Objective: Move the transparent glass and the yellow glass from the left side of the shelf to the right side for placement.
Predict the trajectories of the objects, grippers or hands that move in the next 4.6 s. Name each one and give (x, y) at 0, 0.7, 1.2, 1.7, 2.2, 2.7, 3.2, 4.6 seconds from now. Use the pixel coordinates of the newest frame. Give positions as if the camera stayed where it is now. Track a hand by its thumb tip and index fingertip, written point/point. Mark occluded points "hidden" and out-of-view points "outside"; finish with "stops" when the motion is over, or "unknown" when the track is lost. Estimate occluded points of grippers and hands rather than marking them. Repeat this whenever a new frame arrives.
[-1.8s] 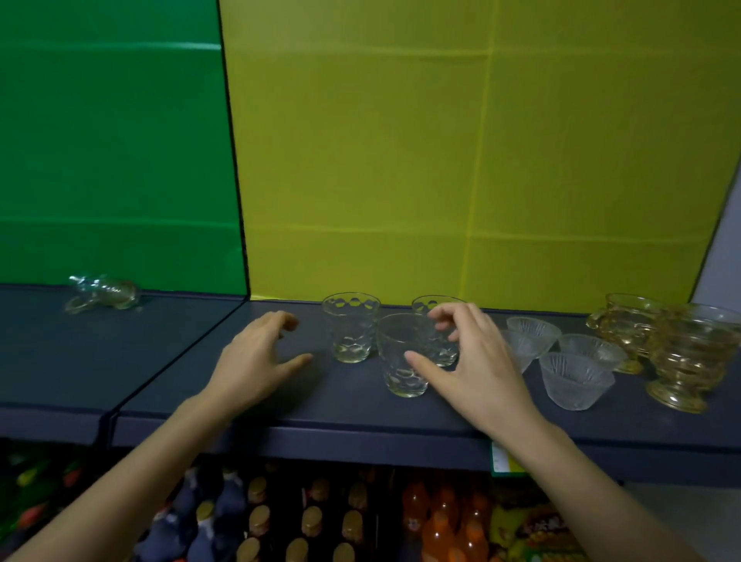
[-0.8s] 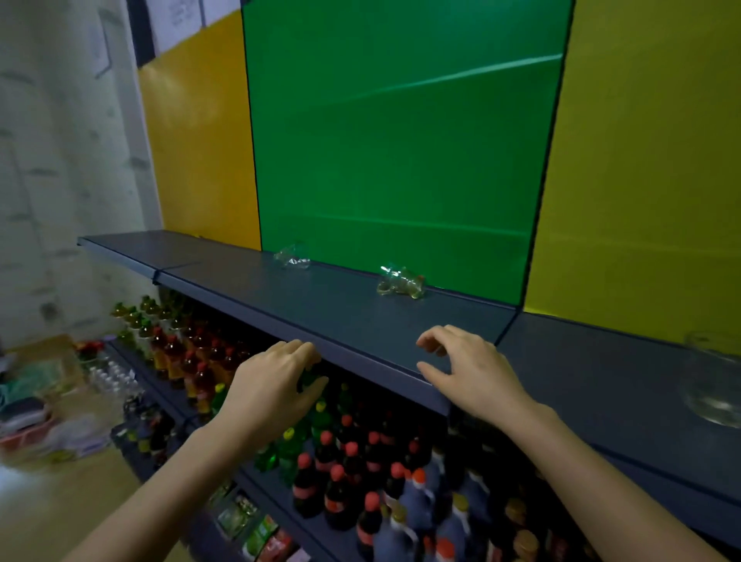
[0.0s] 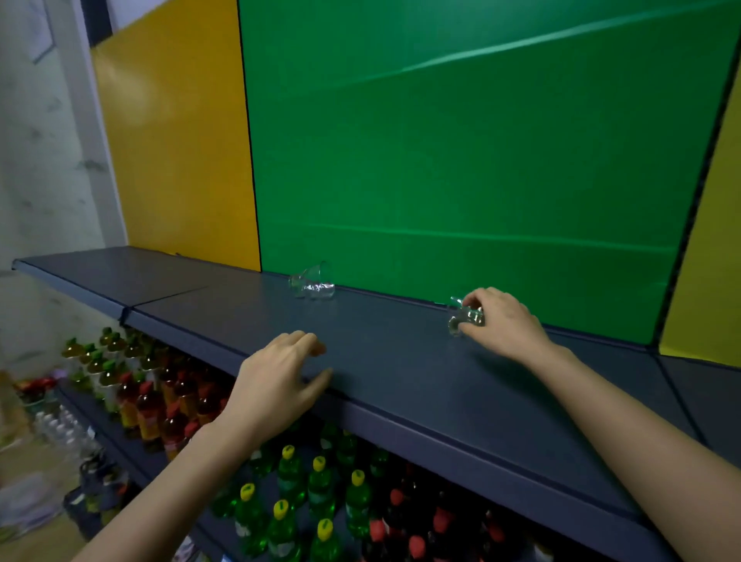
yellow footed glass mug: (467, 315) (451, 312) (392, 296) (408, 308) (599, 394) hidden hidden hidden
clear dimpled glass tumbler: (313, 282) (313, 282) (317, 282) (339, 260) (465, 302) outside outside outside
left hand: (335, 370)/(322, 356) (328, 295)/(324, 278) (319, 298)/(308, 255) (331, 278)/(324, 244) (445, 320)/(450, 275) outside outside unknown
right hand: (458, 323)/(464, 302) (420, 310)/(440, 278) (345, 285)/(377, 261) (358, 296)/(390, 269) (513, 362)/(584, 334) unknown

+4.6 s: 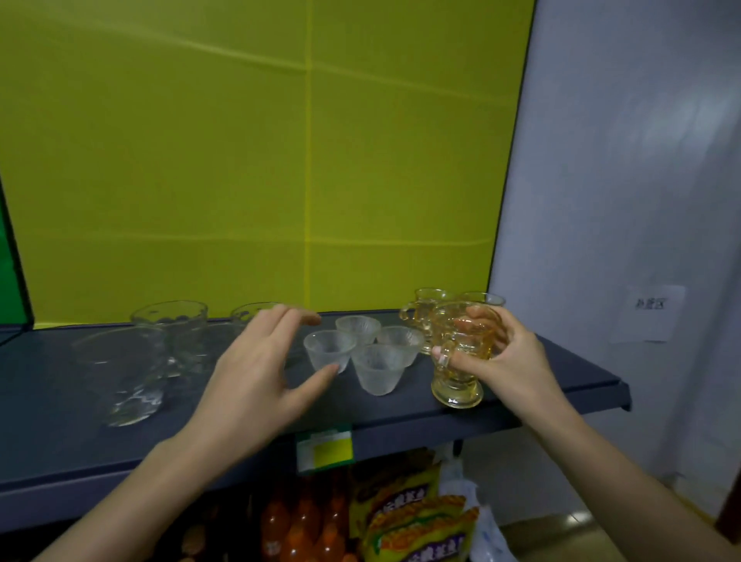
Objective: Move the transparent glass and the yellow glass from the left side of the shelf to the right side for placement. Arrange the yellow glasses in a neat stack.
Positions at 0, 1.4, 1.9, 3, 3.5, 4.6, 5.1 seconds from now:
yellow footed glass mug: (463, 353) (512, 337) (507, 338) (507, 338) (507, 338) (514, 322) (512, 308)
yellow footed glass mug: (427, 315) (427, 315) (430, 304) (429, 299) (431, 307) stops
left hand: (340, 365)/(324, 328) (438, 298)/(418, 280) (441, 294)/(426, 280) (444, 295)/(423, 279) (472, 281)/(457, 275) (493, 312)/(459, 296) (428, 273)/(405, 269)
right hand: (432, 357)/(458, 312) (544, 346)/(512, 313) (466, 285)/(462, 294) (482, 298)/(466, 277) (539, 300)/(501, 273) (511, 316)/(491, 289) (506, 278)/(474, 258)

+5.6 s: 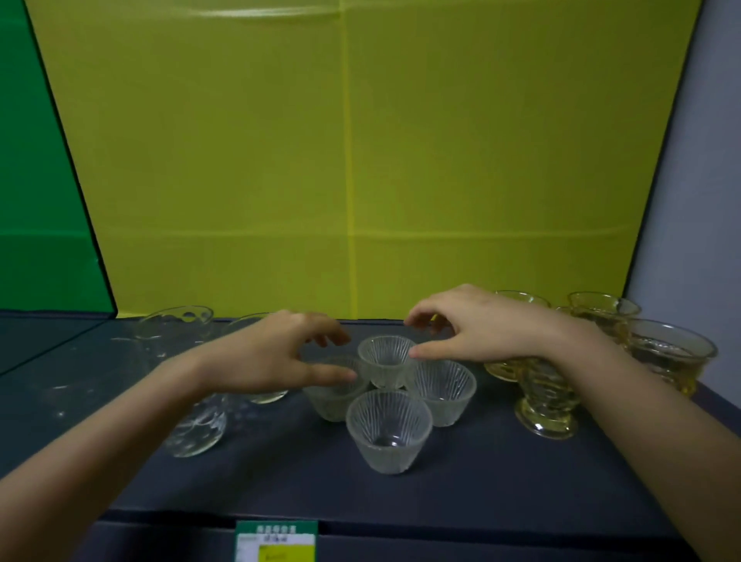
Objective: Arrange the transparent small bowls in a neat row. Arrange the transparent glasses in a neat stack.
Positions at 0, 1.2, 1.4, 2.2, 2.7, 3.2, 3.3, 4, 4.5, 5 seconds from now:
small ribbed clear bowl: (389, 430) (332, 352) (334, 365) (340, 368) (378, 358) stops
small ribbed clear bowl: (441, 390) (397, 327) (392, 334) (418, 355) (441, 361) stops
small ribbed clear bowl: (336, 390) (336, 390) (336, 390) (340, 383) (378, 372) stops
small ribbed clear bowl: (387, 360) (387, 360) (387, 360) (419, 370) (441, 376) stops
left hand: (361, 373)/(360, 334) (357, 379)/(351, 313) (359, 385)/(345, 325) (352, 387)/(349, 339) (379, 378)/(390, 334) (322, 260)/(325, 242) (269, 251)/(275, 239) (122, 322)/(152, 306) outside/(82, 332) (31, 426)/(96, 336)
right hand: (400, 349)/(398, 318) (386, 347)/(378, 291) (382, 352)/(377, 301) (406, 376)/(401, 326) (424, 385)/(428, 333) (363, 306)/(354, 287) (333, 309)/(324, 293) (232, 360)/(259, 301) (228, 341)/(228, 318) (82, 416)/(192, 333)

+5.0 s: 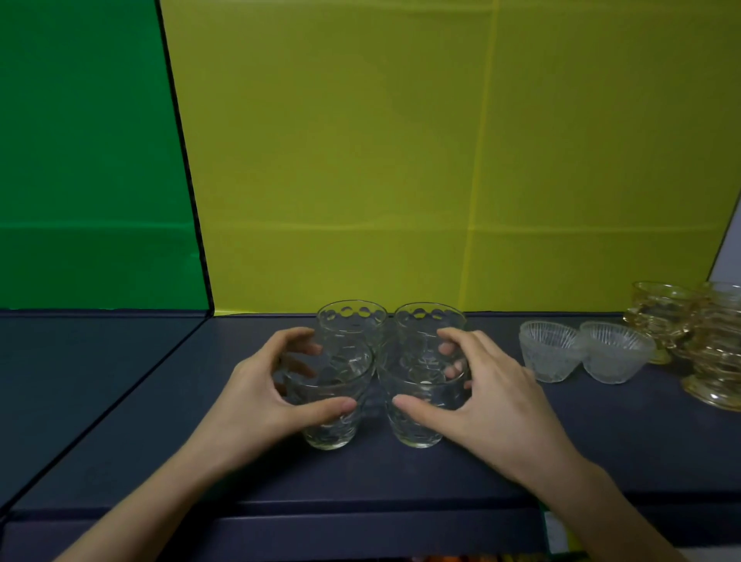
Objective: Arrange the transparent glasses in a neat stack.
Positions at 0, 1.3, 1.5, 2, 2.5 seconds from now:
clear dimpled glass tumbler: (329, 394) (356, 302) (357, 312) (356, 326) (354, 335)
clear dimpled glass tumbler: (421, 393) (432, 305) (432, 313) (428, 327) (431, 335)
left hand: (354, 418)/(326, 329) (389, 311)/(347, 258) (392, 319)/(345, 269) (386, 325)/(343, 285) (386, 363)/(340, 294)
right hand: (394, 407)/(424, 324) (410, 302)/(443, 256) (410, 311)/(442, 266) (409, 322)/(436, 280) (414, 357)/(436, 286)

